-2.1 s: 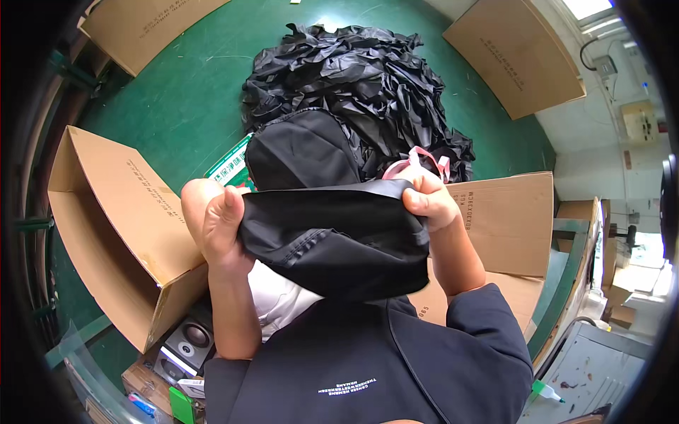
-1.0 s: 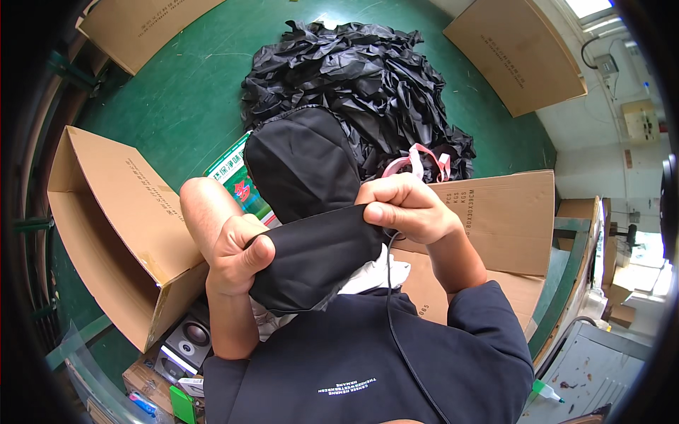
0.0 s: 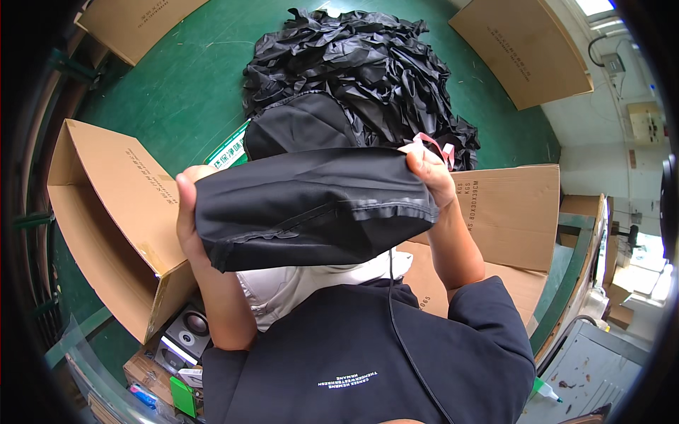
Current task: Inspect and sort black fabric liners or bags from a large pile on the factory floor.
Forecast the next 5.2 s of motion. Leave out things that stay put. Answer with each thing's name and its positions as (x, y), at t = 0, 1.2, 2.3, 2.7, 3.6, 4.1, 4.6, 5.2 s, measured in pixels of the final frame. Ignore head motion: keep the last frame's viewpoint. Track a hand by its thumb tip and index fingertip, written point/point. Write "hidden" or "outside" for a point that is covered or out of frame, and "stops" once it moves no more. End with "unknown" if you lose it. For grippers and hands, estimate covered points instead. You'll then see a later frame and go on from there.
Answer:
black fabric liner: (313, 207) (315, 168) (321, 171) (312, 162) stops
black fabric liner: hidden hidden hidden hidden hidden (361, 120) (401, 88) (296, 144)
left hand: (169, 186)/(217, 174) (249, 128)/(259, 139) (297, 145)/(268, 126) (347, 180)/(320, 140) unknown
right hand: (409, 157)/(400, 170) (358, 115)/(355, 113) (356, 143)/(357, 138) (357, 146)/(357, 147) (363, 138)/(379, 138) (355, 124)/(357, 129) (411, 77)/(408, 77) (315, 205)/(316, 200)

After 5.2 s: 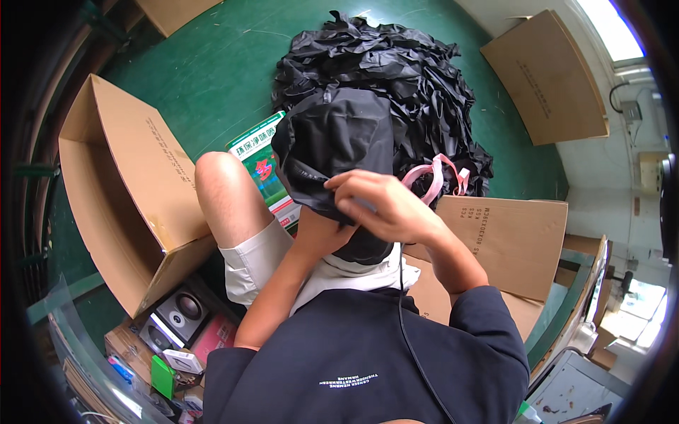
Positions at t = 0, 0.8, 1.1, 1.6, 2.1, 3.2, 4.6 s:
black fabric liner: (337, 143) (340, 182) (362, 175) (356, 222) (329, 207) (353, 197) (346, 179)
left hand: (357, 220)/(353, 195) (370, 231)/(356, 182) (368, 203)/(314, 162) (284, 212)/(323, 210) (299, 183)/(312, 197) (263, 178)/(281, 157) (290, 144)/(296, 160)
right hand: (346, 206)/(347, 202) (310, 137)/(300, 125) (395, 143)/(398, 126) (435, 169)/(423, 168) (398, 176)/(382, 142) (425, 133)/(413, 136) (377, 124)/(369, 138)

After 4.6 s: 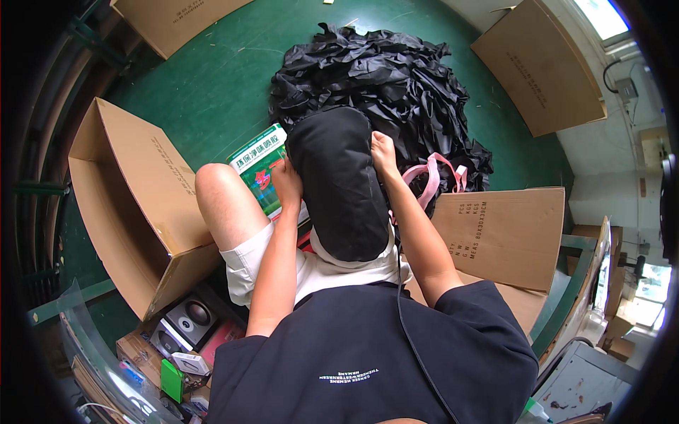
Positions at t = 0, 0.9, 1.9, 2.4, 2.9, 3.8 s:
black fabric liner: (339, 182) (327, 168) stops
black fabric liner: hidden hidden (389, 142) (408, 135) (248, 160) (280, 203)
left hand: (286, 153)/(292, 168) (353, 179)/(332, 138) (361, 191)/(349, 158) (380, 205)/(356, 161) (375, 178)/(368, 133) (243, 168)/(268, 158)
right hand: (366, 128)/(360, 142) (362, 148)/(361, 152) (395, 145)/(398, 144) (435, 123)/(445, 131) (396, 177)/(421, 162) (403, 159)/(387, 165)

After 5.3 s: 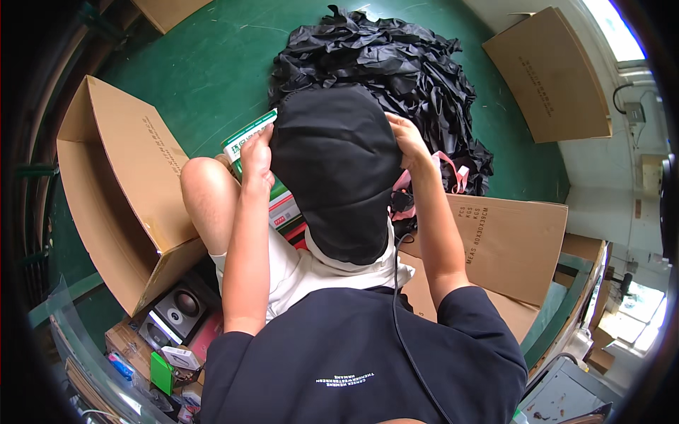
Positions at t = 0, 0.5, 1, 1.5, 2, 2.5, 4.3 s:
black fabric liner: (339, 172) (334, 177) (337, 183) (350, 180) (340, 157) stops
left hand: (268, 124)/(276, 122) (270, 143)/(282, 147) (278, 143)/(286, 151) (346, 152)/(324, 113) (366, 184)/(352, 143) (371, 185)/(357, 146) (385, 221)/(383, 222)
right hand: (377, 121)/(367, 113) (379, 130)/(375, 126) (375, 134)/(374, 133) (363, 163)/(364, 160) (375, 171)/(375, 173) (375, 138)/(379, 136) (394, 229)/(394, 169)

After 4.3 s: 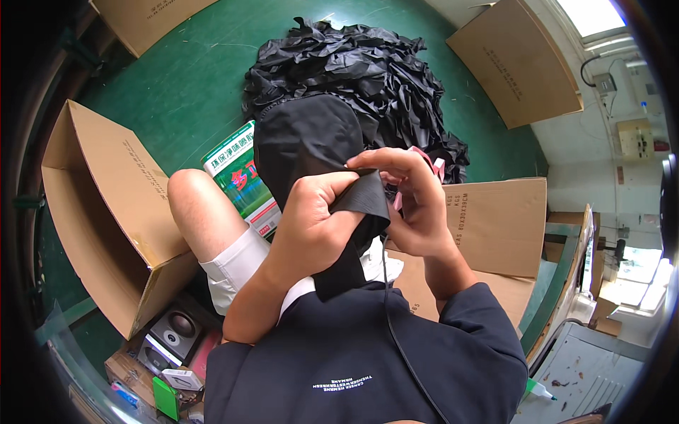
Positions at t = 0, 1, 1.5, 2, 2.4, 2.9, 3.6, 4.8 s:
black fabric liner: (355, 228) (334, 200) (313, 237) (327, 226) (327, 221) (314, 219) (319, 162) (316, 181)
left hand: (366, 201)/(365, 204) (257, 187)/(257, 173) (268, 194)/(293, 216) (284, 207)/(289, 197) (267, 200)/(270, 187) (193, 229)/(220, 214) (226, 167)/(242, 140) (254, 153)/(268, 151)
right hand: (377, 212)/(370, 152) (398, 175)/(383, 162) (335, 259)/(310, 188) (362, 189)/(352, 209) (403, 177)/(374, 188) (425, 170)/(391, 171) (392, 123)/(375, 91) (352, 130)/(348, 132)

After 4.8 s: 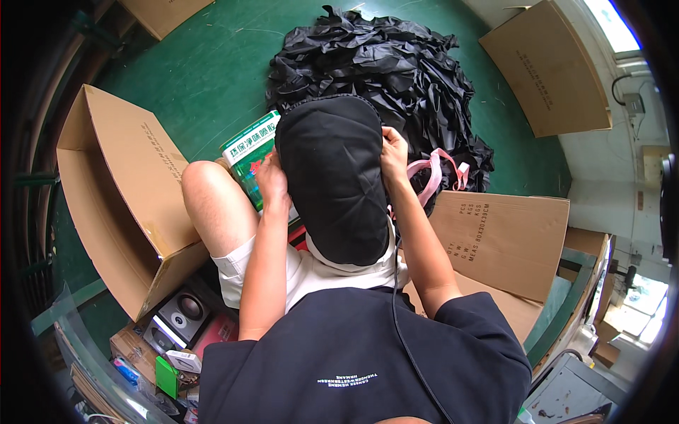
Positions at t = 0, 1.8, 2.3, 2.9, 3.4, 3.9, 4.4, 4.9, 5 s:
black fabric liner: (335, 178) (347, 172) (348, 170) (344, 178) stops
left hand: (273, 147)/(288, 144) (289, 153)/(302, 146) (300, 151)/(309, 145) (307, 152)/(307, 142) (305, 154)/(309, 145) (301, 152)/(306, 145) (330, 152)/(318, 141) (285, 136)/(288, 141) (254, 144)/(265, 149)
right hand: (376, 129)/(372, 130) (317, 188)/(311, 151) (327, 206)/(316, 188) (346, 142)/(349, 109) (332, 161)/(330, 131) (338, 165)/(345, 162) (345, 154)/(348, 149) stops

